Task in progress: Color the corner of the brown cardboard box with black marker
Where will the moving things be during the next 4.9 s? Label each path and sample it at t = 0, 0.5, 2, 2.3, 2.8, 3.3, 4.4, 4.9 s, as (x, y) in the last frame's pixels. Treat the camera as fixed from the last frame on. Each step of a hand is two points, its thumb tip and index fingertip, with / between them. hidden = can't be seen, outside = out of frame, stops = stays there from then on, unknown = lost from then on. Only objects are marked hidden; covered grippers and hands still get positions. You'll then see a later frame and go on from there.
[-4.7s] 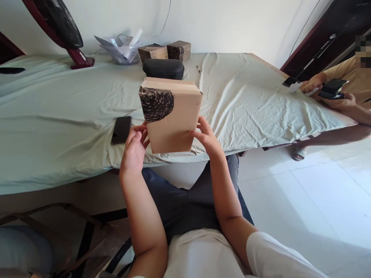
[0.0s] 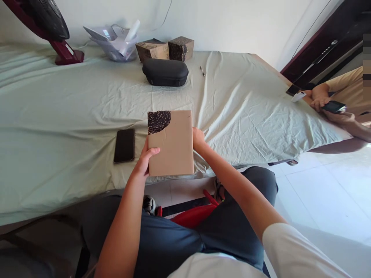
brown cardboard box with blackened corner: (170, 143) (183, 142) (186, 143) (185, 143) (188, 143) (187, 143) (177, 133) (159, 126)
black marker pen: hidden (215, 113) (201, 144) (200, 145) (198, 146) (199, 149) (220, 128) (194, 130)
left hand: (161, 147)/(162, 136) (174, 149)/(168, 131) (183, 152)/(170, 133) (183, 152)/(171, 134) (185, 152)/(169, 132) (185, 152)/(168, 132) (175, 146)/(156, 129) unknown

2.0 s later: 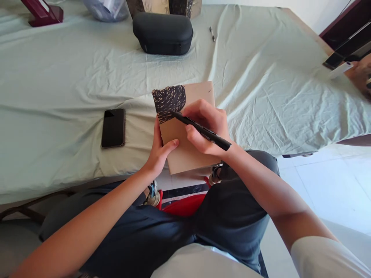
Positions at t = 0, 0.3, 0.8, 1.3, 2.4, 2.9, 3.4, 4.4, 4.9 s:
brown cardboard box with blackened corner: (183, 127) (183, 127) (186, 128) (186, 129) (172, 114) (148, 104) (123, 94) (130, 91) (131, 94)
black marker pen: (201, 130) (200, 131) (195, 133) (198, 136) (231, 106) (196, 112) (191, 113) (182, 105) (183, 104)
left hand: (179, 139)/(165, 114) (179, 139)/(166, 117) (181, 139)/(163, 113) (181, 139)/(162, 113) (168, 131)/(146, 108) unknown
right hand: (184, 129)/(183, 122) (184, 129)/(181, 123) (185, 133)/(177, 124) (187, 135)/(180, 129) (229, 97)/(212, 94) (199, 116)/(194, 110) (191, 115)/(188, 112) (176, 104)/(179, 101) (181, 104)/(182, 104)

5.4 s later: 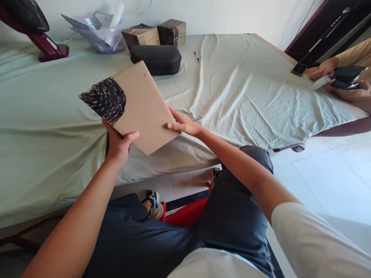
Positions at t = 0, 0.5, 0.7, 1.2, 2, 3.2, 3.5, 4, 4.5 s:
brown cardboard box with blackened corner: (134, 107) (150, 107) (149, 108) (151, 111) (151, 112) (150, 111) (150, 113) (158, 93) (163, 103)
black smartphone: (107, 144) (117, 140) (118, 138) (118, 140) (103, 123) (108, 128) (107, 129) (110, 134) (110, 134)
black marker pen: (182, 116) (188, 120) (191, 122) (191, 122) (191, 122) (191, 122) (191, 122) hidden hidden
left hand: (142, 135)/(116, 110) (123, 129)/(104, 126) (133, 137)/(111, 131) (132, 137)/(107, 133) (124, 126)/(90, 107) (123, 125)/(97, 116) (123, 126)/(103, 121) (124, 108)/(134, 105) (137, 116)/(137, 114)

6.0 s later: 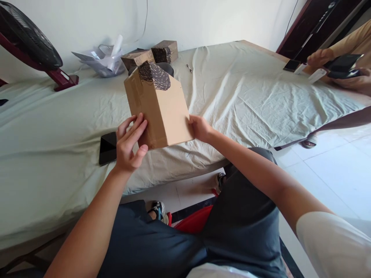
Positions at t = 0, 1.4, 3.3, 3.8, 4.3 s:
brown cardboard box with blackened corner: (159, 107) (158, 114) (147, 119) (151, 120) hidden
black marker pen: hidden hidden (181, 121) (186, 124) (207, 98)
left hand: (151, 146)/(149, 129) (148, 144)/(142, 125) (150, 138)/(130, 124) (150, 131)/(133, 124) unknown

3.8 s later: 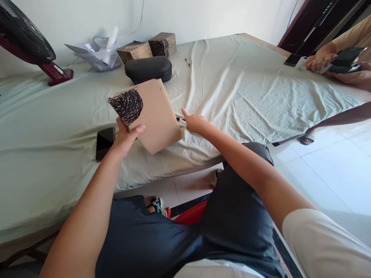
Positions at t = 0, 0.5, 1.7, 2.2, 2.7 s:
brown cardboard box with blackened corner: (148, 115) hidden (173, 121) (170, 121) (139, 114)
black marker pen: (184, 120) (204, 92) (177, 135) (183, 119) (189, 113)
right hand: (188, 126)/(181, 110) (186, 92)/(189, 89) (165, 131)/(163, 129) (168, 117)/(164, 112) (190, 116)/(185, 108)

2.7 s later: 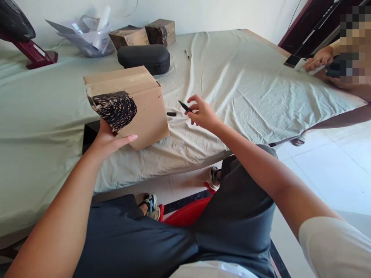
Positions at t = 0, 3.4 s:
brown cardboard box with blackened corner: (132, 107) (152, 102)
right hand: (188, 112)/(183, 103) (174, 106)/(174, 105)

